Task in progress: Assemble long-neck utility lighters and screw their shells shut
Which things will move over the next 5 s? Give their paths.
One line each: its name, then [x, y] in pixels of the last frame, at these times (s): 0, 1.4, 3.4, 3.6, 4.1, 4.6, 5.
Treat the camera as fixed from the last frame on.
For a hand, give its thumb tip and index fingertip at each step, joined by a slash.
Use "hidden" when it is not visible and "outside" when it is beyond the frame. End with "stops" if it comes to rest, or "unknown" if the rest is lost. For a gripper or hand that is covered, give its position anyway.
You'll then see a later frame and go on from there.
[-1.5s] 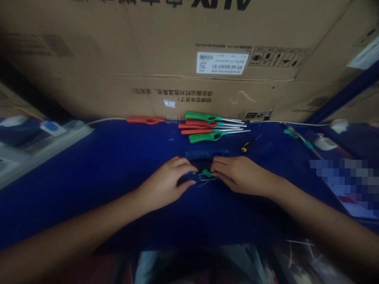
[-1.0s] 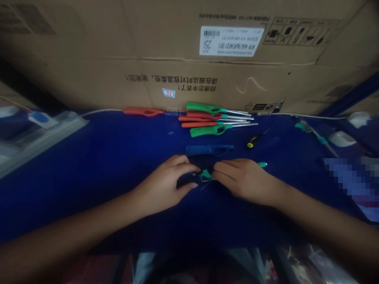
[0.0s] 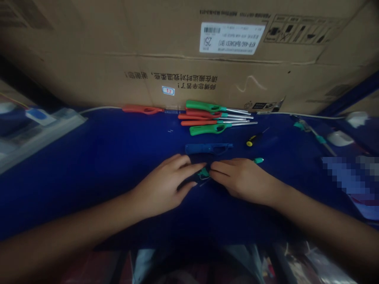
blue lighter body with long metal neck: [208, 175] [212, 172] [214, 172] [214, 172] [214, 172] [216, 172] [209, 174]
clear plastic fuel tank: hidden hidden hidden hidden [275, 108] [200, 163] [181, 157]
left hand: [194, 181]/[206, 166] [193, 182]/[209, 175] [191, 179]/[203, 173] [191, 179]/[202, 173] [197, 176]/[204, 159] [200, 169]/[206, 167] [182, 145]/[188, 155]
right hand: [219, 176]/[213, 179] [219, 174]/[216, 173] [289, 130]/[288, 123] [290, 132]/[296, 125] [270, 112]/[268, 112] [207, 178]/[206, 169] [208, 184]/[202, 178]

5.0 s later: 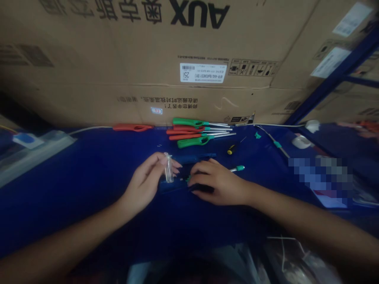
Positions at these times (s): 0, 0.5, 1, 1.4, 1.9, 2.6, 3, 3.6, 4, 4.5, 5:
clear plastic fuel tank: [169, 169] [170, 170] [177, 168] [183, 176] [186, 178] [188, 179] stops
left hand: [169, 158]/[175, 166] [175, 162]/[173, 174] [178, 165]/[176, 175] [185, 175]/[186, 180] [185, 178]/[188, 180] [187, 179]/[189, 183] [186, 180]/[189, 183] [188, 182]/[189, 187] [187, 181]/[189, 181] [187, 180]/[190, 185] [187, 180]/[186, 191]
right hand: [195, 192]/[189, 187] [197, 186]/[196, 186] [197, 180]/[198, 176] [196, 179]/[195, 181] [196, 180]/[192, 180] [196, 180]/[192, 182] [196, 181]/[192, 182] [194, 181]/[194, 184] [195, 178]/[194, 180] stops

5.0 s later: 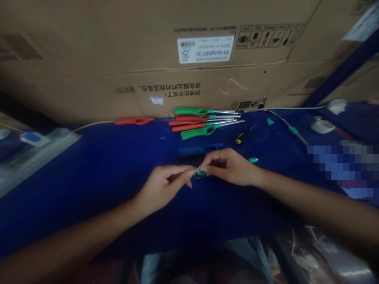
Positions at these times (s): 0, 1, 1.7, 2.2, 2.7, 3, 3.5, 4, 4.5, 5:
clear plastic fuel tank: [195, 171] [194, 169] [194, 169] [193, 168] [194, 169] [194, 170] [194, 168] [191, 169] [185, 176] [184, 177]
left hand: [192, 173]/[193, 184] [192, 172]/[197, 171] [193, 172]/[196, 177] [193, 171]/[197, 172] [193, 171]/[196, 173] [194, 172]/[197, 174] [193, 171]/[197, 172] [190, 168]/[192, 174] [186, 175]/[187, 176] [184, 180]/[187, 177]
right hand: [200, 172]/[201, 173] [199, 167]/[201, 169] [197, 168]/[200, 171] [199, 167]/[197, 169] [199, 166]/[201, 168] [198, 170]/[200, 170] [199, 166]/[199, 168] [201, 158]/[198, 162] [204, 157]/[200, 158] [207, 177]/[192, 169]

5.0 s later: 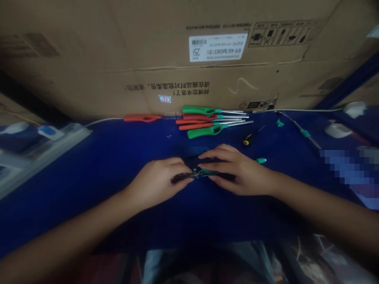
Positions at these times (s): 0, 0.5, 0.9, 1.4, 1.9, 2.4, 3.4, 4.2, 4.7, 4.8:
left hand: [190, 178]/[193, 176] [190, 178]/[194, 175] [189, 177]/[191, 176] [188, 178]/[188, 178] [188, 178]/[188, 175] [195, 181]/[205, 176] [195, 181]/[206, 178] [193, 181]/[201, 172] [192, 174]/[196, 160] [189, 169]/[195, 152]
right hand: [213, 177]/[199, 168] [214, 184]/[196, 173] [214, 188]/[196, 175] [211, 191]/[196, 176] [216, 174]/[208, 171] [217, 176]/[213, 177] [220, 174]/[217, 177] [225, 157]/[218, 153] [224, 148]/[224, 148] [223, 147]/[224, 149]

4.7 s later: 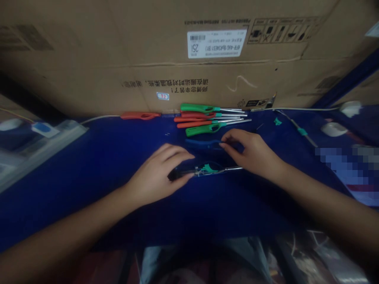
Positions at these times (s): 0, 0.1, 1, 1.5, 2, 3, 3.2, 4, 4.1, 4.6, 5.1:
blue lighter body with long metal neck: [211, 170] [211, 171] [209, 169] [208, 171] [208, 169] [210, 167] [208, 177] [209, 163] [209, 164] [196, 143] [206, 159]
blue lighter shell cover: [207, 144] [203, 151] [199, 169] [199, 169] [199, 167] [198, 167] [197, 177] [200, 163] [198, 164] [184, 148] [194, 161]
left hand: [189, 171]/[194, 158] [187, 166]/[193, 150] [187, 180]/[192, 168] [186, 177]/[191, 166] [188, 173]/[189, 168] [193, 163]/[187, 174] [195, 184]/[192, 181] [191, 173]/[194, 162] [191, 172]/[195, 162] [180, 156]/[182, 149] [187, 166]/[191, 156]
right hand: [222, 145]/[222, 146] [220, 145]/[222, 147] [211, 176]/[205, 163] [213, 175]/[206, 164] [213, 172]/[210, 168] [209, 175]/[200, 160] [210, 181]/[200, 172] [214, 165]/[211, 159] [214, 166]/[209, 157] [239, 134]/[233, 127] [217, 156]/[209, 150]

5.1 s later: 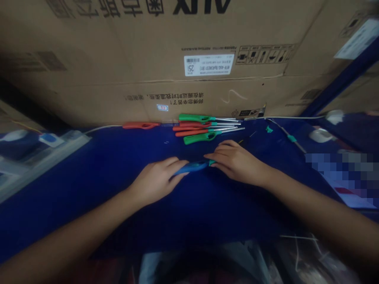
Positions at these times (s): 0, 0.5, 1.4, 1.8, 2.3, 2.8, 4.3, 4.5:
blue lighter body with long metal neck: [203, 166] [202, 166] [208, 168] [210, 170] [213, 172] [208, 175] [219, 174] [219, 174]
blue lighter shell cover: [192, 167] [191, 169] [196, 170] [196, 171] [200, 174] [196, 178] [209, 176] [209, 176]
small green trigger piece: hidden hidden [203, 168] [205, 171] [210, 173] hidden hidden hidden
black and yellow screwdriver: [242, 142] [242, 142] [242, 142] [240, 145] [228, 137] [182, 148] [219, 145] [218, 146]
left hand: [185, 172]/[189, 163] [186, 176]/[188, 167] [187, 177]/[191, 165] [183, 177]/[188, 166] [184, 182]/[192, 172] [188, 186]/[196, 177] [190, 172]/[190, 174] [191, 175]/[191, 177]
right hand: [213, 163]/[205, 157] [214, 164]/[208, 162] [219, 167]/[220, 164] [238, 151]/[231, 147] [224, 144]/[221, 137] [182, 155]/[175, 145] [225, 133]/[221, 139] [224, 134]/[220, 140]

